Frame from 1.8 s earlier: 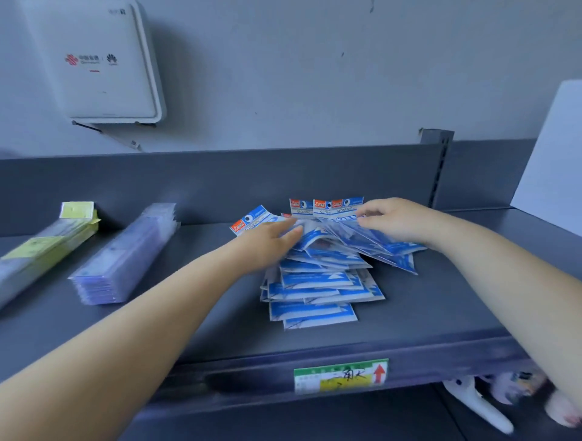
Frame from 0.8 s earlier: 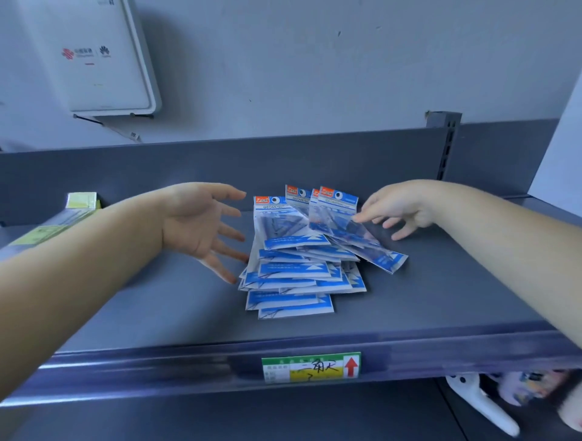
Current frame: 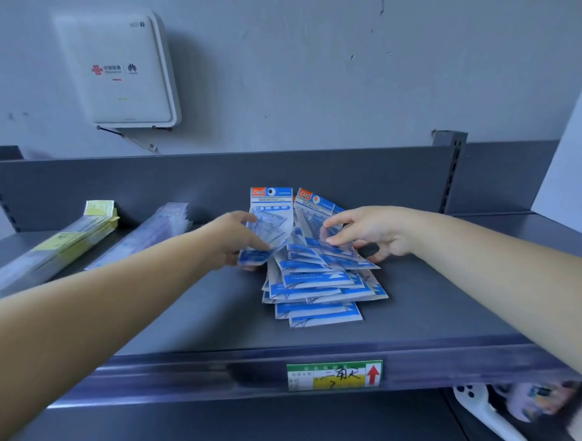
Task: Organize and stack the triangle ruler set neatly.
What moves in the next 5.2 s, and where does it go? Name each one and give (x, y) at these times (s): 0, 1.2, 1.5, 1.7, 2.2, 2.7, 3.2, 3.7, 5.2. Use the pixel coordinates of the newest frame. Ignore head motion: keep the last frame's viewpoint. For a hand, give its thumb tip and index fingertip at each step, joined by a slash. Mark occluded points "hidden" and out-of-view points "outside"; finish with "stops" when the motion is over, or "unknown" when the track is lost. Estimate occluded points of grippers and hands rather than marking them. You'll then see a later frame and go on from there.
bunch of blue and white triangle ruler packets: (311, 256) (319, 261) (319, 261) (322, 260) (323, 255) (327, 245) (327, 167) (319, 191) (324, 209)
left hand: (271, 247)/(263, 222) (297, 226)/(297, 247) (305, 224)/(306, 244) (304, 221)/(308, 242) (315, 213)/(315, 242) (321, 236)/(305, 229) (315, 211)/(282, 149) (320, 208)/(253, 128) (322, 230)/(294, 178)
right hand: (324, 246)/(320, 241) (329, 247)/(334, 242) (322, 247)/(333, 242) (317, 247)/(326, 242) (331, 252)/(330, 246) (325, 254)/(324, 234) (325, 210)/(348, 157) (308, 227)/(352, 143) (310, 262)/(340, 183)

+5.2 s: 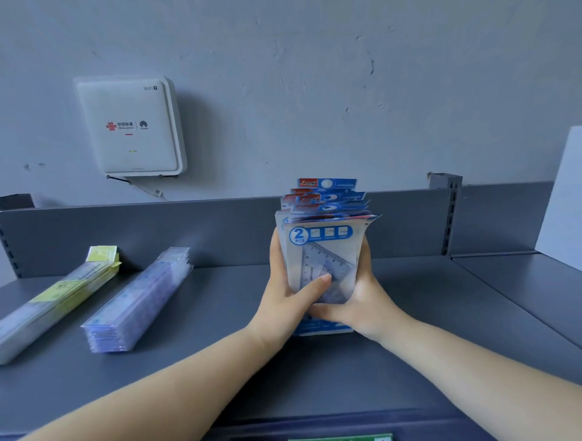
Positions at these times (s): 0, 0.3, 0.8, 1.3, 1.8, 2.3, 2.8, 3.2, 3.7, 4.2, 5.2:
bunch of blue and white triangle ruler packets: (325, 257) (327, 255) (326, 260) (322, 259) (323, 256) (322, 256) (322, 258) (315, 277) (315, 273) stops
left hand: (323, 280)/(294, 227) (332, 270)/(297, 222) (328, 261)/(284, 208) (328, 267)/(309, 231) (327, 265)/(298, 222) (327, 267)/(300, 216) (329, 271)/(302, 215) (320, 256)/(310, 251) (298, 255)/(317, 257) (296, 258)/(322, 266) (297, 260)/(321, 267)
right hand: (311, 313)/(340, 230) (308, 303)/(348, 222) (312, 293)/(349, 221) (313, 306)/(329, 229) (309, 298)/(342, 219) (308, 290)/(344, 210) (307, 299)/(345, 212) (298, 279)/(313, 245) (325, 246)/(300, 256) (331, 258)/(306, 266) (324, 260)/(307, 264)

